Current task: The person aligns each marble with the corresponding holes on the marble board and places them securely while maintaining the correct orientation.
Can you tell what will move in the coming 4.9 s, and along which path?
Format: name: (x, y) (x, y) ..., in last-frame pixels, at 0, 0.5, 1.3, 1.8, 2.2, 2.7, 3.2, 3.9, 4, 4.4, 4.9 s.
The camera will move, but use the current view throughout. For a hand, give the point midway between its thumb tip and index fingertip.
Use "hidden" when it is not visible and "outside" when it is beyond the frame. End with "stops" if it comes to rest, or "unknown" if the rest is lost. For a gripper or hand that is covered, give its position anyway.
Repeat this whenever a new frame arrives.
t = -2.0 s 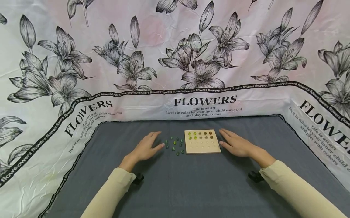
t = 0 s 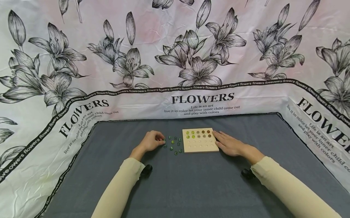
green glass marble: (164, 140) (164, 140) (171, 138) (179, 139) (184, 138) (190, 139) (198, 138) (206, 141) (208, 141) (211, 140) (211, 140)
left hand: (168, 141) (167, 139) (175, 139) (182, 138) (187, 139) (193, 139) (201, 138) (210, 140) (211, 140) stops

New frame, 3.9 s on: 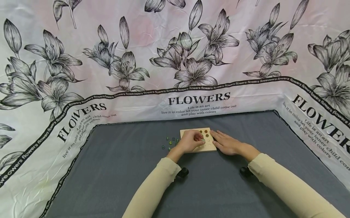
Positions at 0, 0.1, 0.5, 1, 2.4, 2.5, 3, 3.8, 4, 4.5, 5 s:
left hand: (207, 140) (208, 140) (210, 139) (210, 138) (187, 138) (182, 139) (167, 144) (166, 147) (167, 148) (167, 146) (169, 144)

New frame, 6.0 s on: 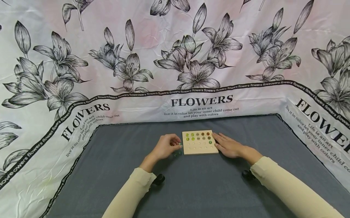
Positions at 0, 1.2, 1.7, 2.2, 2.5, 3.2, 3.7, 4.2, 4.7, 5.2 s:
green glass marble: (181, 144) (202, 146) (208, 146) (211, 147) stops
left hand: (184, 144) (205, 146) (211, 146) (214, 146) (214, 146) (203, 140) (190, 139) (179, 142) (175, 149) (175, 151)

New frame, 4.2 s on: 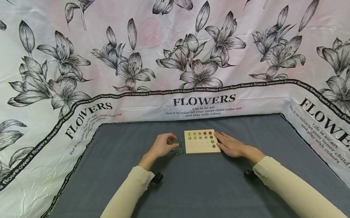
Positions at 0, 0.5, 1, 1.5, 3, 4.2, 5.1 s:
green glass marble: (173, 150) (173, 150) (173, 150) (173, 149) (185, 143) (201, 144) (207, 142)
left hand: (181, 142) (177, 149) (177, 150) (177, 149) (188, 142) (204, 143) (209, 141)

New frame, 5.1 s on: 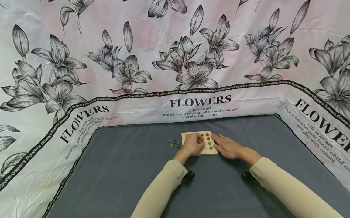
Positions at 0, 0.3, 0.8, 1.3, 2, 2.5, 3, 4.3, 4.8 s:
left hand: (206, 142) (206, 142) (202, 140) (188, 140) (173, 138) (172, 139) (173, 139) (172, 140) (177, 139)

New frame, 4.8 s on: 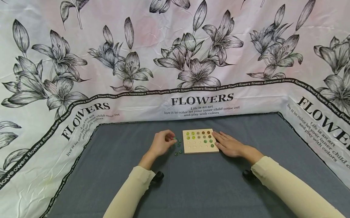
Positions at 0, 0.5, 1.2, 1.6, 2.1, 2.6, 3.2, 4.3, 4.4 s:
green glass marble: (176, 139) (183, 140) (200, 143) (204, 145) stops
left hand: (179, 138) (187, 140) (204, 143) (207, 144) (209, 145) (209, 145) (200, 138) (176, 139) (176, 140)

